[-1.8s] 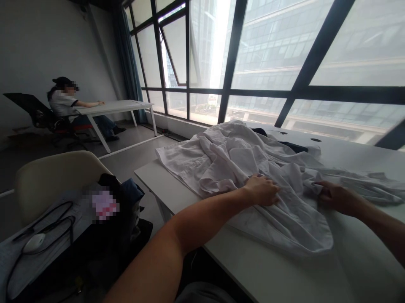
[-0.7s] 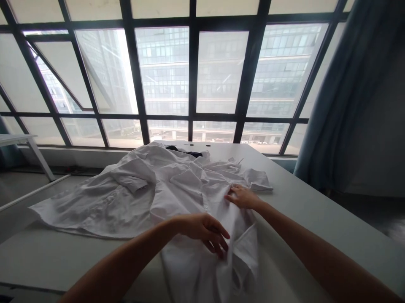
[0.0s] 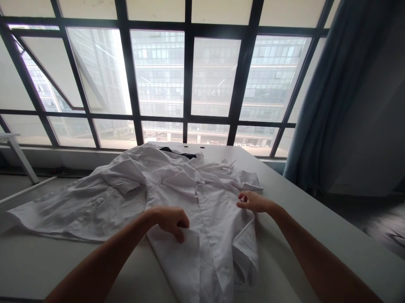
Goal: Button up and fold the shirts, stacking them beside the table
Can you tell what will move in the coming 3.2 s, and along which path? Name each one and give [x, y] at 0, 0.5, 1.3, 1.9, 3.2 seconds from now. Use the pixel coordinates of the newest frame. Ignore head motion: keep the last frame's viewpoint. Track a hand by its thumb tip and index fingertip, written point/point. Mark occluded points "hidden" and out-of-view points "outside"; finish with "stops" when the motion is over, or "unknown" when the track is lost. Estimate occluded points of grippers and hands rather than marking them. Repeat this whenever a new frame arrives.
white button-up shirt: [204, 221] [196, 221] [203, 234] [202, 233] [202, 222]
left hand: [180, 243]/[182, 236] [150, 193]/[159, 208] [180, 213]/[182, 201] [177, 226]/[186, 201] [182, 214]/[182, 196]
right hand: [236, 205]/[238, 201] [247, 214]/[241, 205] [263, 207]/[269, 223] [240, 218]/[234, 207] [258, 182]/[265, 183]

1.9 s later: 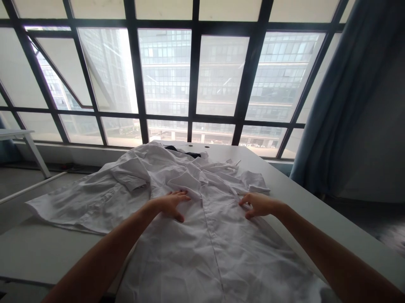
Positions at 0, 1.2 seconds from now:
white button-up shirt: [206, 229] [206, 219]
left hand: [182, 221]/[191, 198] [187, 210]/[186, 193]
right hand: [244, 217]/[238, 205] [264, 181]/[271, 182]

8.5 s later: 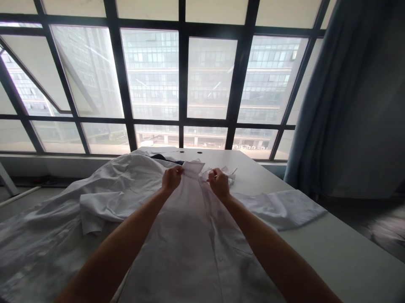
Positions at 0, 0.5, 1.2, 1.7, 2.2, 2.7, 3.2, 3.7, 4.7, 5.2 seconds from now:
white button-up shirt: [199, 236] [200, 238] [202, 274] [204, 271] [204, 259] stops
left hand: [183, 170]/[185, 171] [185, 187]/[188, 187] [191, 202]/[187, 202] [194, 199]/[197, 200] [191, 195]/[192, 196] [192, 199]/[188, 195] [191, 198]/[185, 191] [189, 197]/[188, 184] [193, 197]/[187, 206] [191, 195]/[194, 188]
right hand: [211, 173]/[207, 175] [205, 188]/[200, 177] [209, 201]/[218, 206] [211, 194]/[213, 181] [209, 191]/[210, 195] [215, 186]/[215, 184] [218, 190]/[215, 188] [200, 192]/[200, 191] [201, 188]/[202, 187] [197, 204]/[198, 202]

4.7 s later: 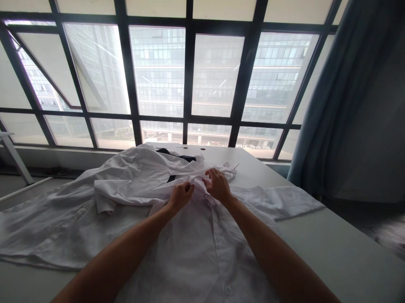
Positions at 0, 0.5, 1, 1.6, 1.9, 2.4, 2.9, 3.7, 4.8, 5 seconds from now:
white button-up shirt: [204, 240] [204, 240] [203, 241] [204, 239] [204, 242] [204, 241] [205, 241] [204, 241] [202, 234] [198, 221]
left hand: [195, 186]/[189, 194] [194, 185]/[197, 178] [187, 186]/[194, 185] [182, 184]/[186, 184] [196, 190]/[196, 191] [203, 198]/[201, 197] [207, 202]/[204, 204] [187, 183]/[185, 186] [180, 180]/[176, 184] [176, 168]/[169, 177]
right hand: [203, 179]/[204, 178] [199, 193]/[200, 192] [193, 192]/[198, 196] [215, 184]/[216, 177] [210, 183]/[210, 181] [213, 180]/[210, 175] unknown

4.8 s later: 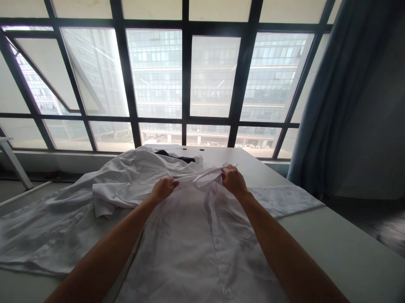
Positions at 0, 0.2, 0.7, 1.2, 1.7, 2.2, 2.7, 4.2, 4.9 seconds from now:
white button-up shirt: [201, 236] [198, 222] [201, 229] [201, 233] [203, 233] [202, 233] [203, 232] [203, 232] [202, 228]
left hand: [178, 182]/[175, 186] [175, 170]/[168, 178] [195, 187]/[192, 189] [198, 193]/[200, 195] [198, 192]/[203, 192] [201, 192]/[204, 192] [201, 191]/[204, 192] [204, 189]/[205, 189] [203, 189]/[202, 188]
right hand: [223, 173]/[221, 172] [216, 167]/[215, 166] [196, 190]/[202, 192] unknown

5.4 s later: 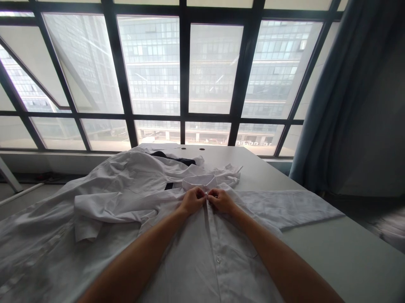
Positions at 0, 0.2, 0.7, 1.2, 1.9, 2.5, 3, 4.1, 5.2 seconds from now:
white button-up shirt: [205, 244] [204, 245] [205, 245] [205, 245] [205, 243] [205, 252] [204, 255] [206, 253] [211, 278]
left hand: [206, 198]/[204, 197] [206, 198]/[203, 197] [204, 199]/[204, 198] [207, 197]/[203, 195] [205, 197]/[204, 194] [205, 199]/[204, 198] [205, 200]/[204, 198] [203, 199]/[202, 196] [203, 222]/[207, 223]

